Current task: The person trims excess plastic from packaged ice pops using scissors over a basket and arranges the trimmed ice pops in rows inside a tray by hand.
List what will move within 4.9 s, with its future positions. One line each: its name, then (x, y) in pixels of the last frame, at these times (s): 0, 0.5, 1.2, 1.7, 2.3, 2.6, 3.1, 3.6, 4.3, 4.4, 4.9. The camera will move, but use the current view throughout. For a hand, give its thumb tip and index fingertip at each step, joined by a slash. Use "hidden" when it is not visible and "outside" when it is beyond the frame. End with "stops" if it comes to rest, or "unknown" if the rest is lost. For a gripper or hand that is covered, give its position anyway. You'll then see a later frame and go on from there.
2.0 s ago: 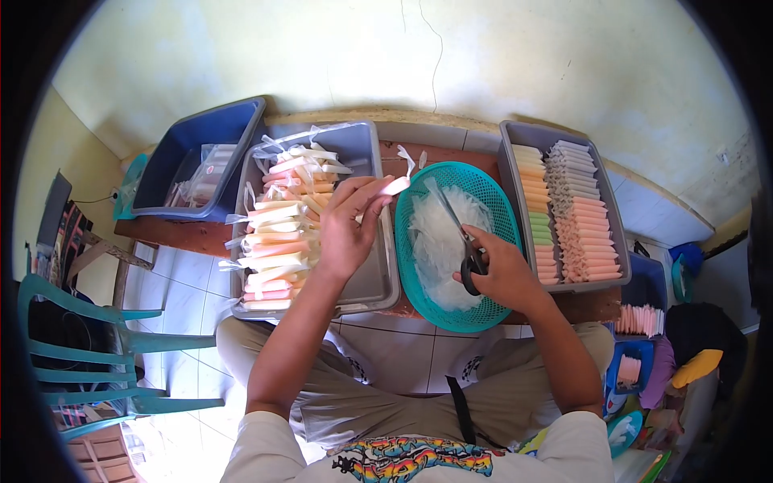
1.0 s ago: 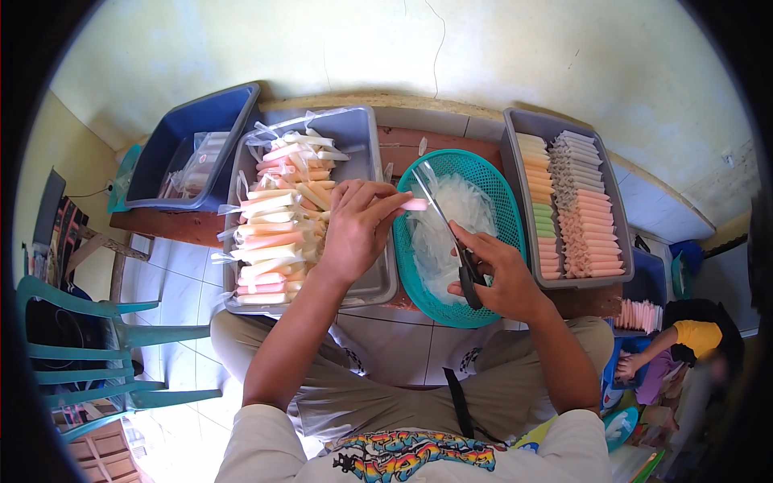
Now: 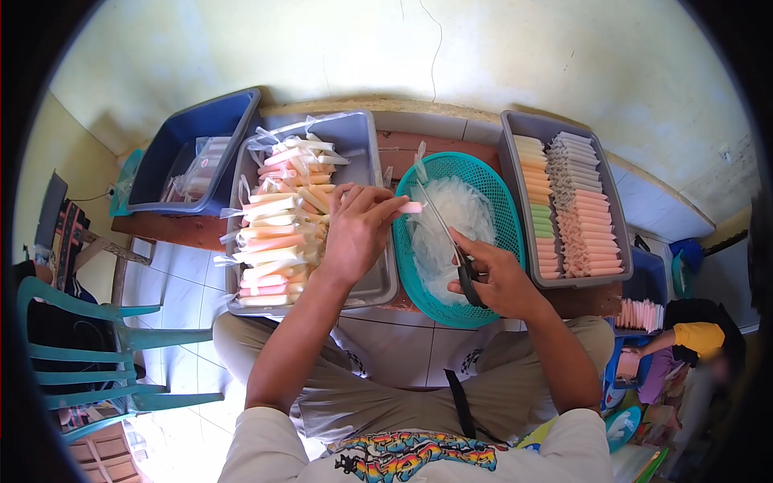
pink ice pop: (403, 208) (406, 201) (412, 201) (493, 199) (591, 207) (583, 223) (560, 254) (555, 261) (552, 263) (552, 263) (559, 256)
left hand: (397, 215)/(404, 202) (398, 211)/(405, 196) (403, 212)/(414, 187) (477, 215)/(477, 184) (577, 209)/(571, 185) (563, 224)/(565, 215) (548, 250)/(541, 251) (537, 257)/(525, 259) (533, 263)/(518, 264) (533, 262)/(519, 264) (538, 253)/(544, 250)
right hand: (448, 291)/(449, 228) (453, 278)/(461, 223) (460, 274)/(455, 231) (503, 250)/(508, 207) (587, 221)/(585, 209) (581, 230)/(581, 222) (562, 263)/(557, 257) (560, 266)/(555, 259) (555, 269)/(550, 270) (558, 267)/(550, 267) (568, 251)/(562, 245)

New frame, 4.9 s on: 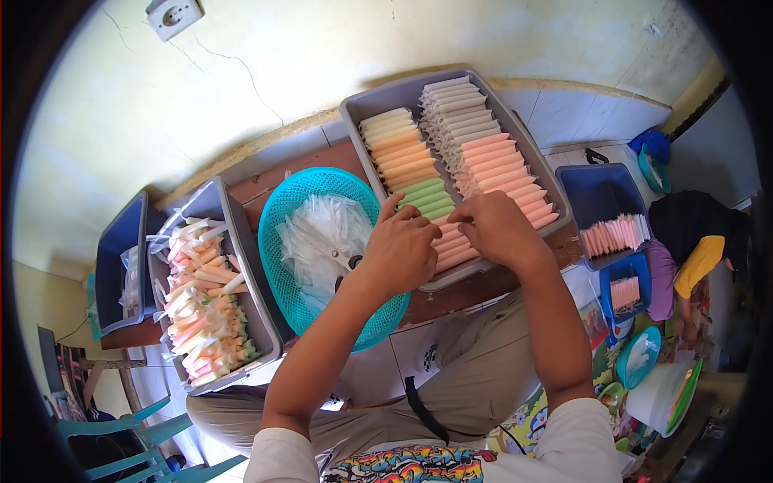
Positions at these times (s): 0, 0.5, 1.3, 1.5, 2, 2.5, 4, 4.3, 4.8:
left hand: (423, 247)/(433, 238) (399, 228)/(407, 206) (282, 293)/(273, 268) (235, 309)/(222, 290) (174, 338)/(167, 327) (175, 344)/(170, 338) (151, 275)/(150, 265) stops
right hand: (464, 227)/(456, 222) (442, 213)/(441, 189) (316, 272)/(294, 250) (257, 302)/(232, 284) (193, 332)/(178, 316) (199, 327)/(195, 319) (162, 266)/(160, 259) (169, 267)/(167, 254) (170, 262)/(167, 249)

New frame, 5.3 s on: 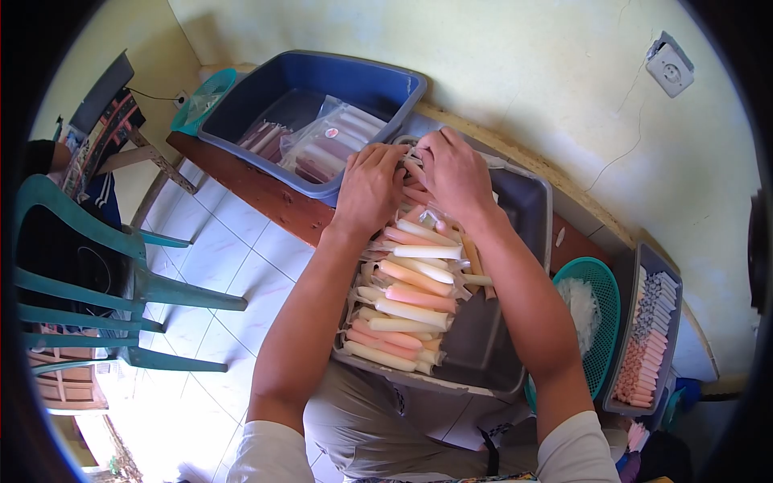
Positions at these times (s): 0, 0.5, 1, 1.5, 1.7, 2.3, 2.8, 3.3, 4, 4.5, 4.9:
black-handled scissors: (562, 342) (562, 342) (562, 342) (562, 342) (562, 342) (562, 342) (565, 341) (567, 340) (591, 352) stops
pink ice pop: (413, 169) (417, 155) (452, 169) (560, 287) (582, 323) (606, 318) (597, 316) (600, 308) (595, 295) (596, 309) (596, 310)
left hand: (398, 172)/(405, 152) (417, 161)/(413, 144) (449, 182)/(446, 159) (538, 286)/(562, 270) (562, 324)/(589, 313) (595, 322)/(613, 310) (587, 318)/(604, 308) (590, 315)/(604, 304) (582, 298)/(598, 286) (583, 315)/(599, 303) (584, 316)/(600, 306)
right hand: (419, 155)/(427, 153) (440, 129)/(442, 130) (503, 146)/(501, 145) (615, 296)/(620, 297) (624, 333)/(629, 334) (611, 356)/(618, 348) (552, 373)/(577, 341) (556, 373)/(579, 336) (570, 391)/(599, 335) (571, 380)/(602, 330) (569, 380)/(599, 331)

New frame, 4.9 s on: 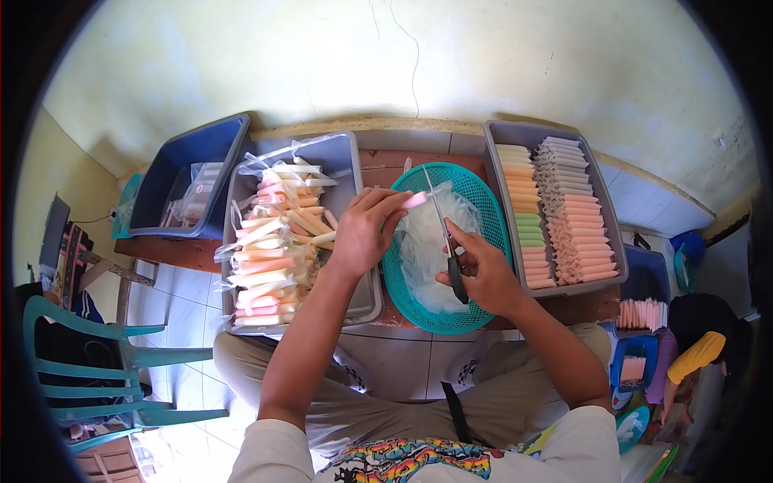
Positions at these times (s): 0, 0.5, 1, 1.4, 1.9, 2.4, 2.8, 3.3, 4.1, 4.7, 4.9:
black-handled scissors: (448, 240) (446, 244) (449, 246) (449, 247) (452, 242) (450, 238) (445, 239) (450, 256) stops
pink ice pop: (411, 202) (411, 202) (412, 204) (412, 205) (413, 203) (414, 204) (411, 206) (438, 195) (543, 186) (542, 251) (537, 264)
left hand: (403, 214)/(409, 196) (401, 214)/(408, 195) (402, 216)/(411, 195) (402, 217)/(411, 196) (399, 215)/(409, 194) (407, 216)/(414, 193) (413, 214)/(415, 193) (437, 209)/(437, 168) (524, 185)/(519, 172) (519, 252)/(519, 249) (513, 262)/(515, 258)
right hand: (437, 281)/(445, 220) (436, 284)/(443, 227) (436, 278)/(443, 224) (437, 279)/(443, 226) (435, 278)/(452, 224) (444, 279)/(452, 230) (445, 278)/(449, 234) (459, 253)/(467, 215) (560, 195)/(562, 185) (559, 254)/(558, 247) (556, 268)/(551, 259)

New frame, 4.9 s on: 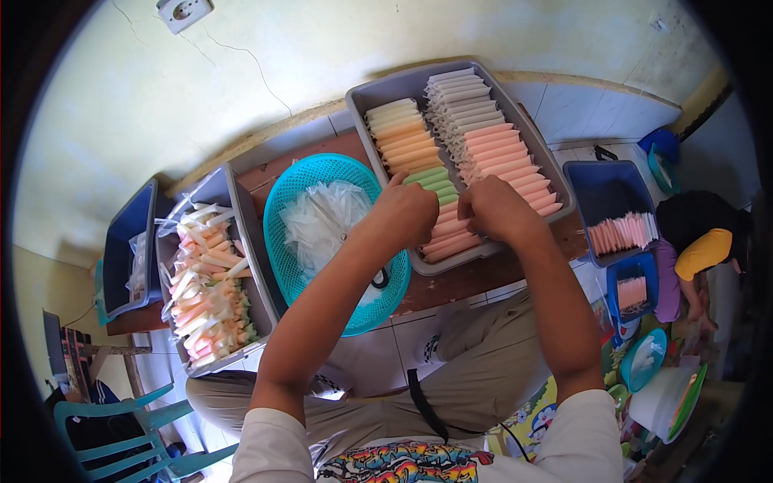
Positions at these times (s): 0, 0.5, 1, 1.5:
right hand: (475, 222)/(466, 213) (471, 230)/(464, 229) (461, 231)/(465, 227) (465, 213)/(473, 217)

